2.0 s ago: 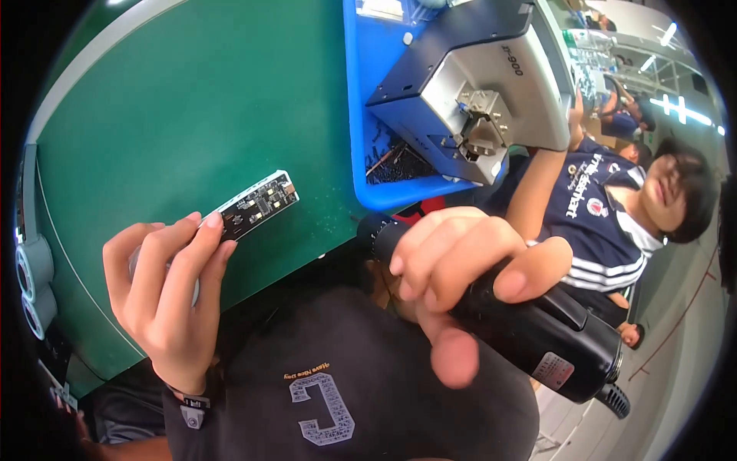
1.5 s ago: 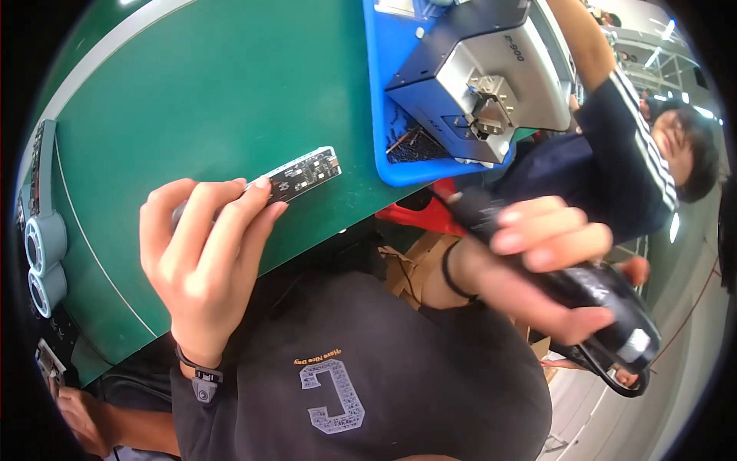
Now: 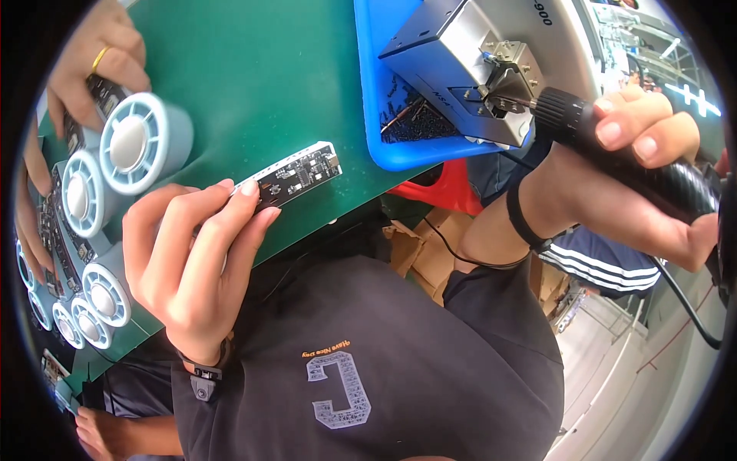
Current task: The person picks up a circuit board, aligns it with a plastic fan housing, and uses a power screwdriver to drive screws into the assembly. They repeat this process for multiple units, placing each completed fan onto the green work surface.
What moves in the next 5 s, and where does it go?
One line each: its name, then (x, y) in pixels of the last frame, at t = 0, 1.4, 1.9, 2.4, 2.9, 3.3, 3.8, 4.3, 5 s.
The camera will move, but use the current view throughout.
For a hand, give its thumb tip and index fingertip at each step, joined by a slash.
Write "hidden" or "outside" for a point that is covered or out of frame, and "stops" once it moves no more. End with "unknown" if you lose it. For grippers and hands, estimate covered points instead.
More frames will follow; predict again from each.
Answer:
black electric screwdriver: (628, 156) (598, 89) (559, 232) (637, 194) (578, 172) (572, 170) (539, 208) (557, 218) (565, 183)
light blue handheld fan with circuit board: (256, 194) (266, 202) (284, 194) (276, 202) (292, 187) (302, 180) (290, 195) (277, 196) (284, 195)
left hand: (255, 213)/(245, 187) (271, 217)/(261, 194) (279, 209)/(268, 188) (273, 218)/(266, 193) (290, 209)/(282, 186) (296, 201)/(289, 174) (291, 211)/(279, 187) (287, 207)/(269, 195) (296, 199)/(279, 199)

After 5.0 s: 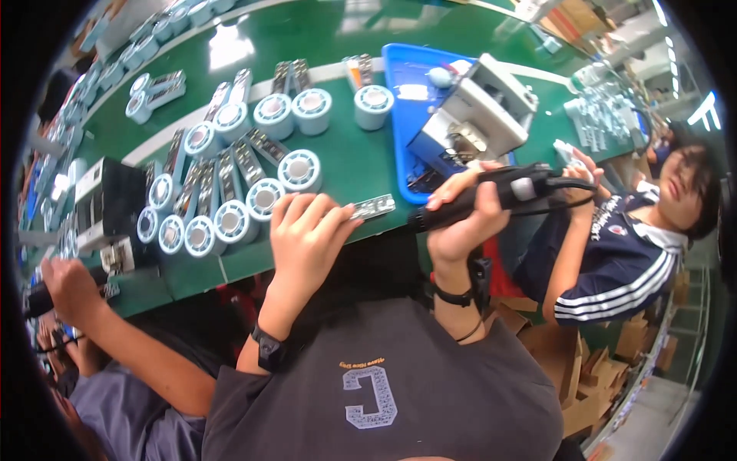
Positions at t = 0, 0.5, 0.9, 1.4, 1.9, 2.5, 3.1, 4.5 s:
black electric screwdriver: (489, 196) (447, 183) (443, 159) (473, 186) (486, 169) (510, 151) (464, 212) (531, 172)
light blue handheld fan with circuit board: (348, 213) (349, 211) (346, 208) (346, 210) (346, 211) (355, 214) (358, 211) (365, 207)
left hand: (354, 219)/(345, 213) (351, 218)/(343, 215) (347, 218)/(339, 211) (357, 217)/(348, 212) (351, 219)/(344, 210) (359, 230)/(359, 213) (361, 222)/(366, 201) (368, 218)/(371, 201)
right hand: (498, 187)/(486, 159) (415, 173)/(441, 158) (401, 164)/(432, 145) (445, 174)/(463, 148) (452, 180)/(430, 112) (503, 178)/(489, 143) (423, 229)/(459, 167) (589, 179)/(535, 123)

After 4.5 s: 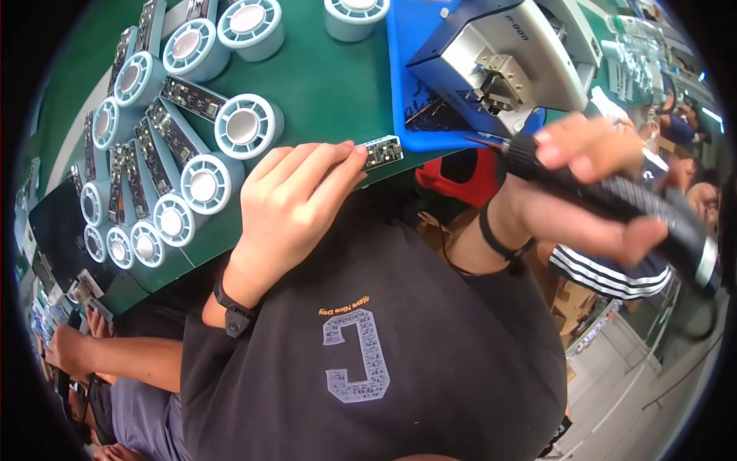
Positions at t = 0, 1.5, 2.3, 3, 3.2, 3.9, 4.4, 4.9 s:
black electric screwdriver: (605, 196) (523, 250) (626, 127) (452, 247) (446, 236) (421, 207) (572, 220) (629, 158)
light blue handheld fan with circuit board: (348, 159) (351, 163) (322, 168) (334, 172) (333, 173) (339, 171) (334, 170) (327, 177)
left hand: (353, 172)/(357, 152) (352, 171)/(358, 152) (331, 167)/(313, 143) (339, 180)/(319, 145) (340, 183)/(321, 146) (345, 187)/(321, 148) (342, 182)/(332, 159) (329, 186)/(328, 167)
right hand: (660, 252)/(642, 143) (501, 286)/(521, 167) (658, 133)/(615, 59) (512, 355)/(539, 168) (506, 347)/(531, 143) (480, 306)/(463, 110) (582, 288)/(613, 129) (646, 147)/(651, 98)

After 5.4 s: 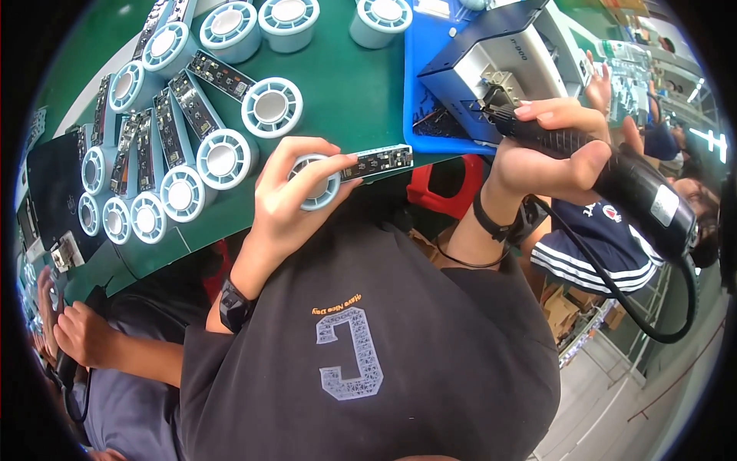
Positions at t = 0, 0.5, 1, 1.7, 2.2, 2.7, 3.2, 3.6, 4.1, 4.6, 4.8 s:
black electric screwdriver: (599, 167) (620, 173) (601, 138) (613, 180) (607, 191) (483, 261) (443, 256) (401, 292) (519, 238) (322, 176) (320, 152)
light blue handheld fan with circuit board: (346, 169) (344, 169) (339, 173) (345, 171) (347, 171) (348, 171) (349, 172) (354, 170) (347, 174) (293, 108) (270, 81)
light blue handheld fan with circuit board: (250, 92) (250, 92) (250, 92) (250, 92) (250, 92) (250, 92) (250, 92) (250, 92) (250, 92) (212, 91) (196, 91)
left hand: (349, 181)/(352, 157) (347, 183)/(352, 160) (343, 182)/(345, 160) (349, 183)/(352, 161) (353, 185)/(358, 161) (352, 181)/(354, 157) (356, 181)/(357, 159) (349, 187)/(359, 160) (347, 185)/(351, 163) (278, 110)/(297, 66) (243, 117)/(269, 61)
right hand: (599, 146)/(625, 109) (656, 213)/(663, 137) (631, 143)/(605, 85) (649, 198)/(651, 127) (650, 206)/(639, 140) (526, 347)/(564, 214) (473, 328)/(504, 198) (370, 319)/(398, 232) (561, 254)/(554, 165) (344, 200)/(360, 156) (335, 174)/(355, 144)

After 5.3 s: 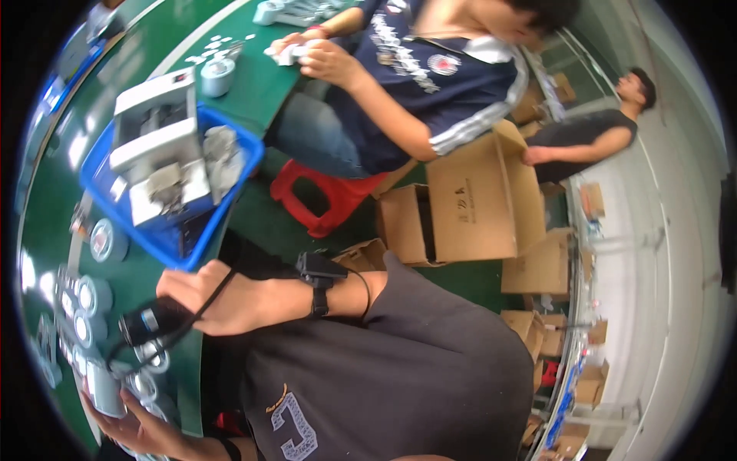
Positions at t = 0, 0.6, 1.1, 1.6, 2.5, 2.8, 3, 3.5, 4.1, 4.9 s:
black electric screwdriver: (159, 319) (144, 253) (189, 257) (221, 250) (187, 130) (171, 146) (172, 154) (196, 284) (187, 289) (183, 296)
light blue handheld fan with circuit board: (106, 390) (176, 369) (183, 349) (180, 347) (176, 336) (180, 336) stops
left hand: (112, 386)/(82, 385) (226, 399)/(215, 387) (209, 387)/(202, 383) (197, 345)/(185, 336) (192, 330)/(185, 333) (196, 334)/(188, 335) (195, 334)/(187, 334) (197, 334)/(190, 340) (194, 334)/(191, 343) (200, 332)/(189, 333)
right hand: (187, 318)/(169, 300) (142, 293)/(135, 268) (194, 305)/(181, 280) (215, 232)/(175, 224) (169, 91)/(158, 74) (170, 113)/(145, 110) (183, 82)/(135, 119) (194, 310)/(140, 246) (208, 334)/(122, 260) (213, 338)/(131, 274)

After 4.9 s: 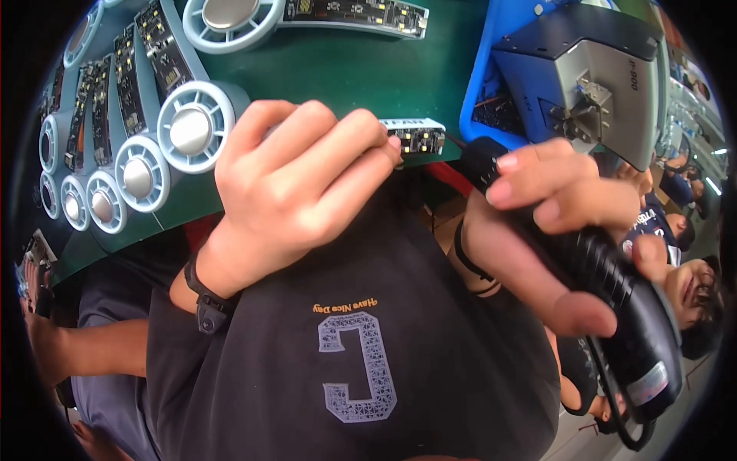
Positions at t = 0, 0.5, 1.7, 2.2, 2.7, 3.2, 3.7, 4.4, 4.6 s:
black electric screwdriver: (582, 263) (619, 264) (574, 288) (568, 289) (602, 277) (678, 190) (561, 298) (577, 291) (562, 292)
light blue handheld fan with circuit board: (359, 141) (361, 148) (367, 145) (364, 146) (364, 142) (371, 142) (371, 144) (378, 147) (379, 150)
left hand: (377, 153)/(374, 144) (379, 161)/(374, 162) (374, 157)/(379, 149) (372, 154)/(377, 149) (383, 153)/(378, 152) (372, 137)/(394, 122) (384, 150)/(382, 95) (393, 164)/(395, 119) (382, 172)/(389, 125)
right hand: (592, 379)/(660, 256) (659, 326)/(677, 206) (587, 402)/(663, 288) (565, 381)/(639, 275) (652, 311)/(669, 238) (714, 245)/(702, 153) (592, 433)/(694, 312) (599, 437)/(687, 320) (563, 443)/(652, 350)

